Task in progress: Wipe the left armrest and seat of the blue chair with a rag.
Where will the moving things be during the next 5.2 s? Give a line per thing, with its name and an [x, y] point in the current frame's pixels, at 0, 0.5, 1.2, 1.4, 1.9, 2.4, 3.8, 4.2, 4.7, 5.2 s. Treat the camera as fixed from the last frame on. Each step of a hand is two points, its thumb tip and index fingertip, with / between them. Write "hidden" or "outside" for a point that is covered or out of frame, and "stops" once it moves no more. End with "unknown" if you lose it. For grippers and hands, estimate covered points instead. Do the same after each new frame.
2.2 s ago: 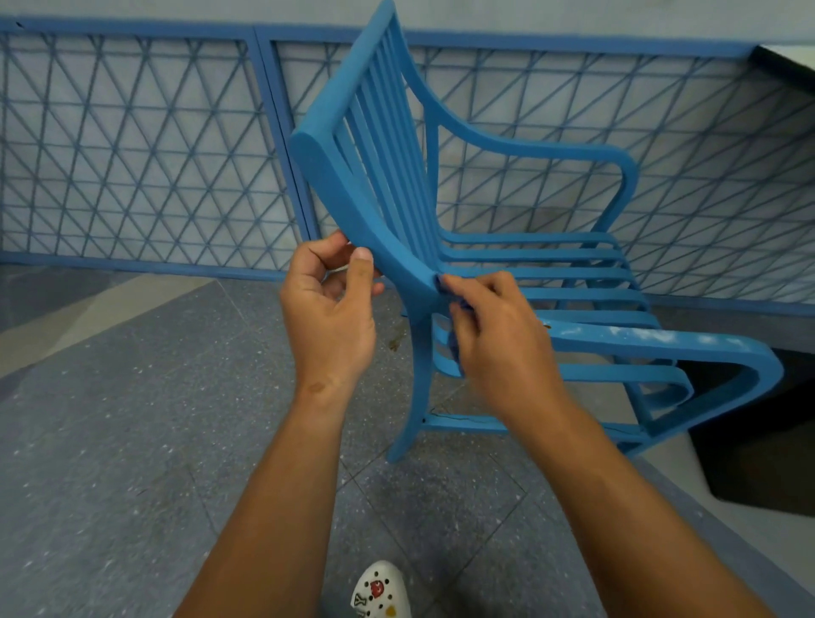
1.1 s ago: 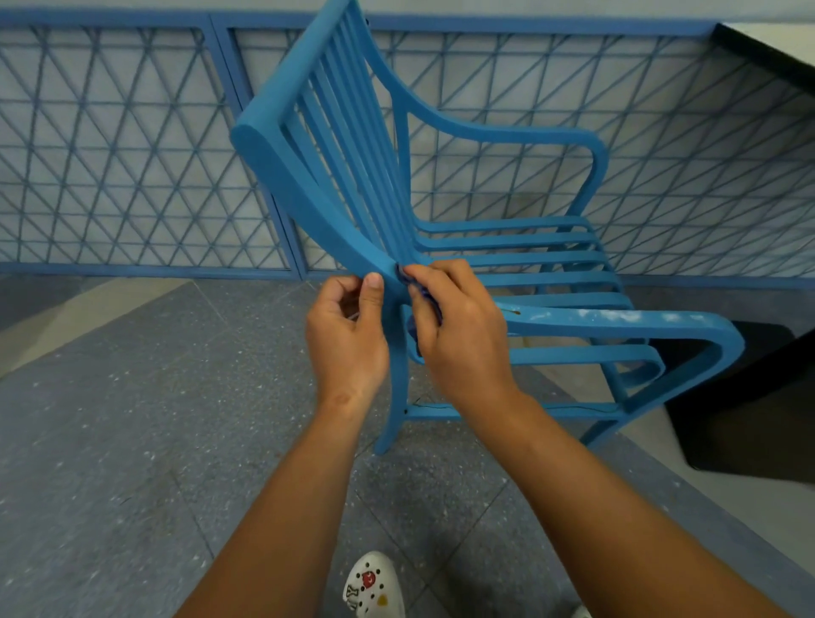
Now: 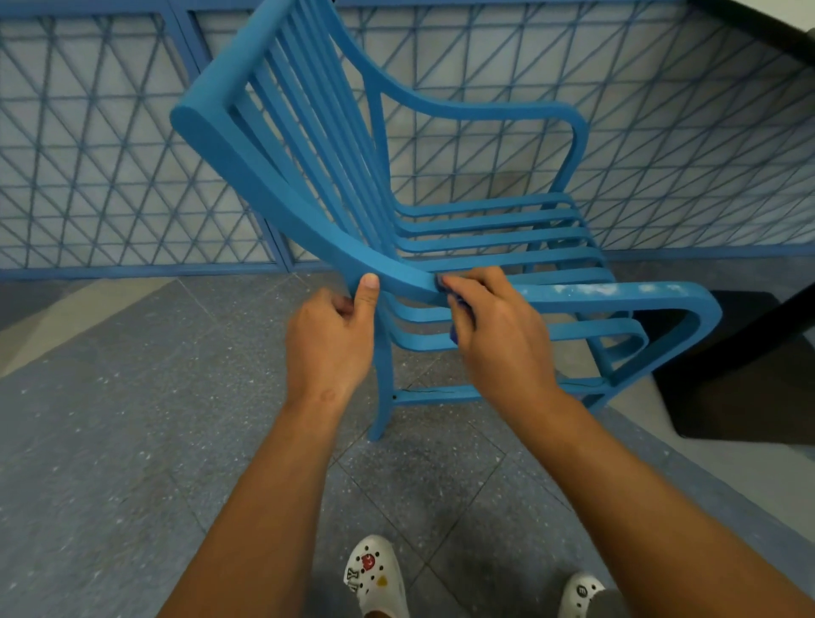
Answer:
blue-purple rag: [457, 312] [483, 301] [537, 302] [542, 304] [507, 297] [616, 330] [600, 329] [507, 277] [444, 289] [585, 298]
left hand: [367, 271]/[357, 317] [419, 283]/[437, 321] [469, 291]/[470, 270] [438, 300]/[446, 272] [439, 296]/[451, 265] [521, 302]/[520, 272] [499, 318]/[506, 286] [448, 306]/[451, 280] [423, 296]/[423, 271] [478, 297]/[480, 275]
right hand: [454, 292]/[446, 274] [475, 307]/[469, 289] [535, 289]/[528, 277] [519, 293]/[513, 281] [501, 304]/[498, 292] [618, 279]/[603, 270] [600, 270]/[589, 270] [489, 238]/[516, 240] [443, 310]/[431, 260] [578, 307]/[567, 275]

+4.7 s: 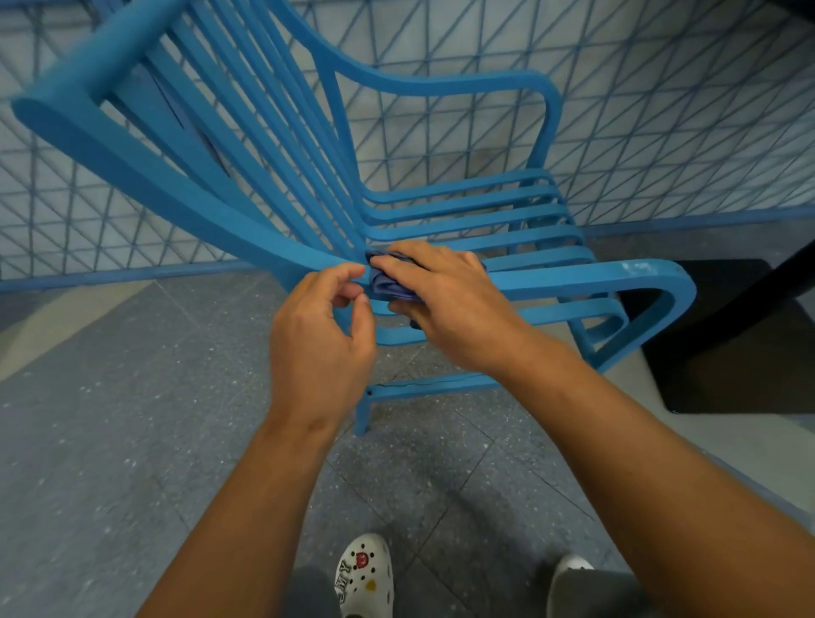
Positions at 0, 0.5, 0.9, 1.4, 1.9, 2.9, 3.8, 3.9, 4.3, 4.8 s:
blue-purple rag: [392, 283] [547, 283] [562, 291] [669, 299] [583, 312] [676, 288] [677, 304] [672, 270] [649, 258] [584, 294]
left hand: [362, 293]/[361, 266] [423, 290]/[424, 266] [504, 290]/[512, 267] [555, 289]/[558, 262] [543, 292]/[547, 258] [545, 297]/[550, 263] [555, 302]/[548, 261] [556, 302]/[550, 261] [549, 303]/[547, 245] [515, 304]/[512, 202]
right hand: [392, 305]/[376, 252] [539, 292]/[527, 258] [556, 307]/[555, 266] [664, 277]/[677, 254] [578, 309]/[586, 275] [674, 285]/[655, 258] [661, 247]/[652, 241] [653, 249]/[642, 250] [631, 245]/[620, 252] [577, 288]/[572, 265]

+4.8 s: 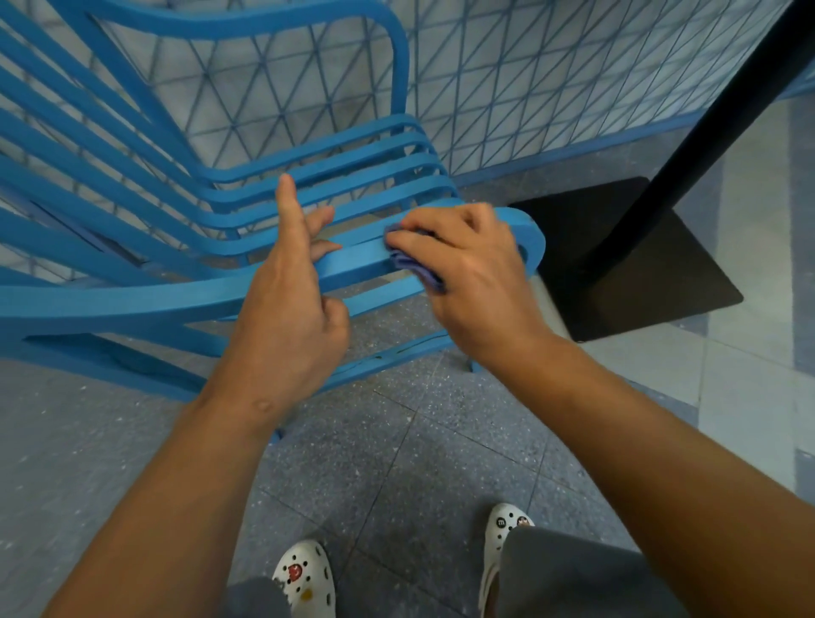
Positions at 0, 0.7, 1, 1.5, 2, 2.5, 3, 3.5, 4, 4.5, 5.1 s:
blue-purple rag: [415, 266] [479, 263] [589, 261] [501, 246] [562, 236] [545, 302] [558, 284] [400, 251] [235, 313] [170, 410] [186, 422]
left hand: [334, 294]/[284, 168] [339, 296]/[304, 181] [373, 288]/[363, 218] [445, 275]/[443, 219] [457, 286]/[454, 220] [451, 291]/[447, 220] [446, 301]/[443, 230] [350, 388]/[356, 329] [168, 458]/[167, 403] [79, 407]/[54, 344] [105, 452]/[38, 350]
right hand: [405, 260]/[395, 234] [470, 256]/[462, 214] [596, 210]/[589, 194] [495, 243]/[489, 207] [568, 208]/[559, 175] [558, 273]/[549, 245] [565, 258]/[551, 235] [391, 257]/[383, 241] [241, 321]/[203, 280] [173, 385]/[155, 351] [193, 392]/[175, 370]

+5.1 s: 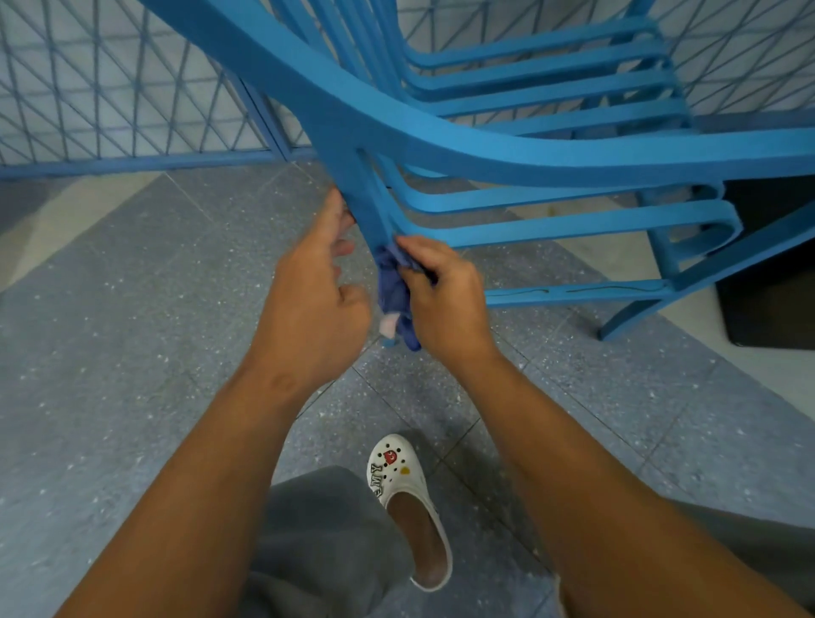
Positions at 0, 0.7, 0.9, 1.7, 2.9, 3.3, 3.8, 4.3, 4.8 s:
blue-purple rag: [397, 292] [389, 275] [386, 277] [414, 301] [409, 335] [399, 321] [409, 310] stops
left hand: [361, 291]/[360, 167] [380, 299]/[402, 222] [365, 302]/[397, 224] [380, 264]/[388, 286] [395, 280]/[388, 295] [395, 278]/[389, 291] [395, 290]/[379, 300] [394, 294]/[382, 314] [394, 295]/[382, 314]
right hand: [411, 264]/[398, 239] [395, 245]/[388, 237] [396, 253]/[397, 229] [423, 293]/[420, 284] [421, 335]/[410, 318] [413, 321]/[411, 313] [412, 311]/[413, 303] [418, 319]/[415, 307] [415, 305]/[414, 309]

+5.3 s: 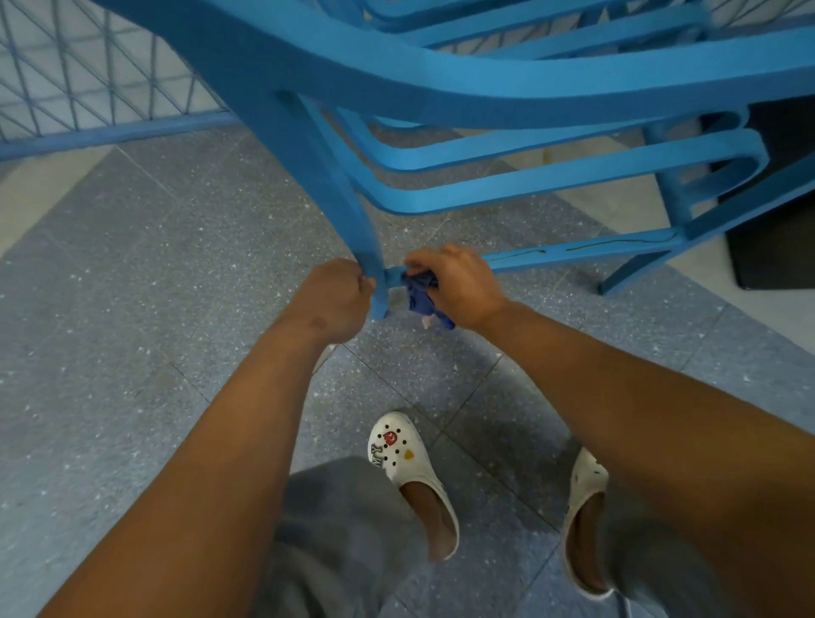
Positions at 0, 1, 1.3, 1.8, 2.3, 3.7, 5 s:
blue-purple rag: [425, 297] [443, 349] [447, 354] [427, 342] [395, 309] stops
left hand: [367, 274]/[356, 295] [390, 309]/[369, 290] [397, 321]/[380, 294] [383, 304]/[378, 284] [374, 295]/[379, 284] [372, 294]/[378, 294] [378, 301]/[391, 308]
right hand: [422, 281]/[411, 265] [462, 320]/[466, 324] [438, 344]/[450, 344] [428, 307]/[423, 326] [398, 297]/[392, 301] [393, 292]/[388, 290] [396, 303]/[390, 293]

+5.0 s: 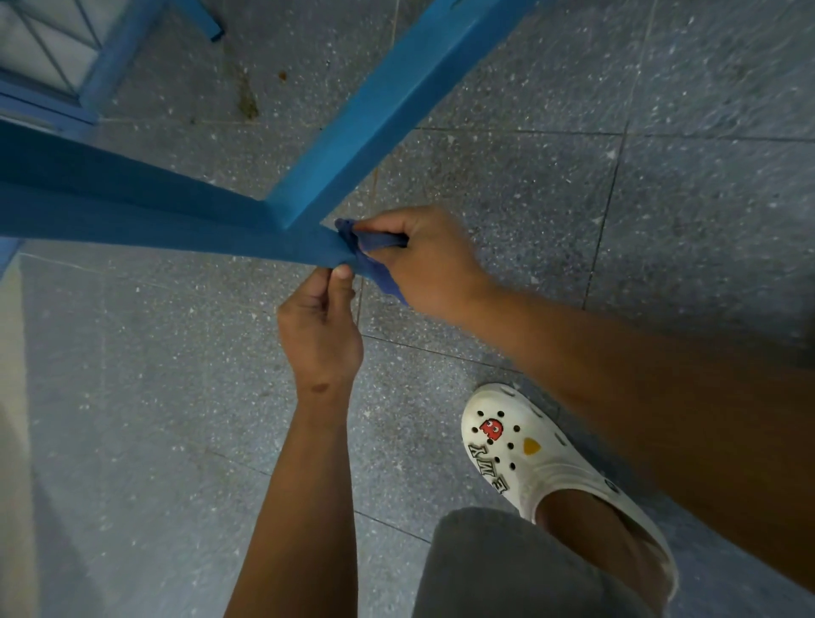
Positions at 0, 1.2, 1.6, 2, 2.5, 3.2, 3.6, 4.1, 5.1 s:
blue-purple rag: [373, 256] [382, 260] [403, 286] [388, 287] [486, 263] [445, 125] [486, 64] [492, 53] outside
left hand: [338, 260]/[365, 258] [350, 264]/[368, 278] [352, 265]/[366, 300] [355, 282]/[387, 265] [477, 213]/[439, 94] [391, 45]/[375, 80] outside/[403, 29] outside/[406, 30] outside
right hand: [375, 243]/[355, 233] [385, 268]/[378, 277] [395, 281]/[390, 286] [385, 259]/[364, 266] [434, 164]/[405, 213] outside unknown

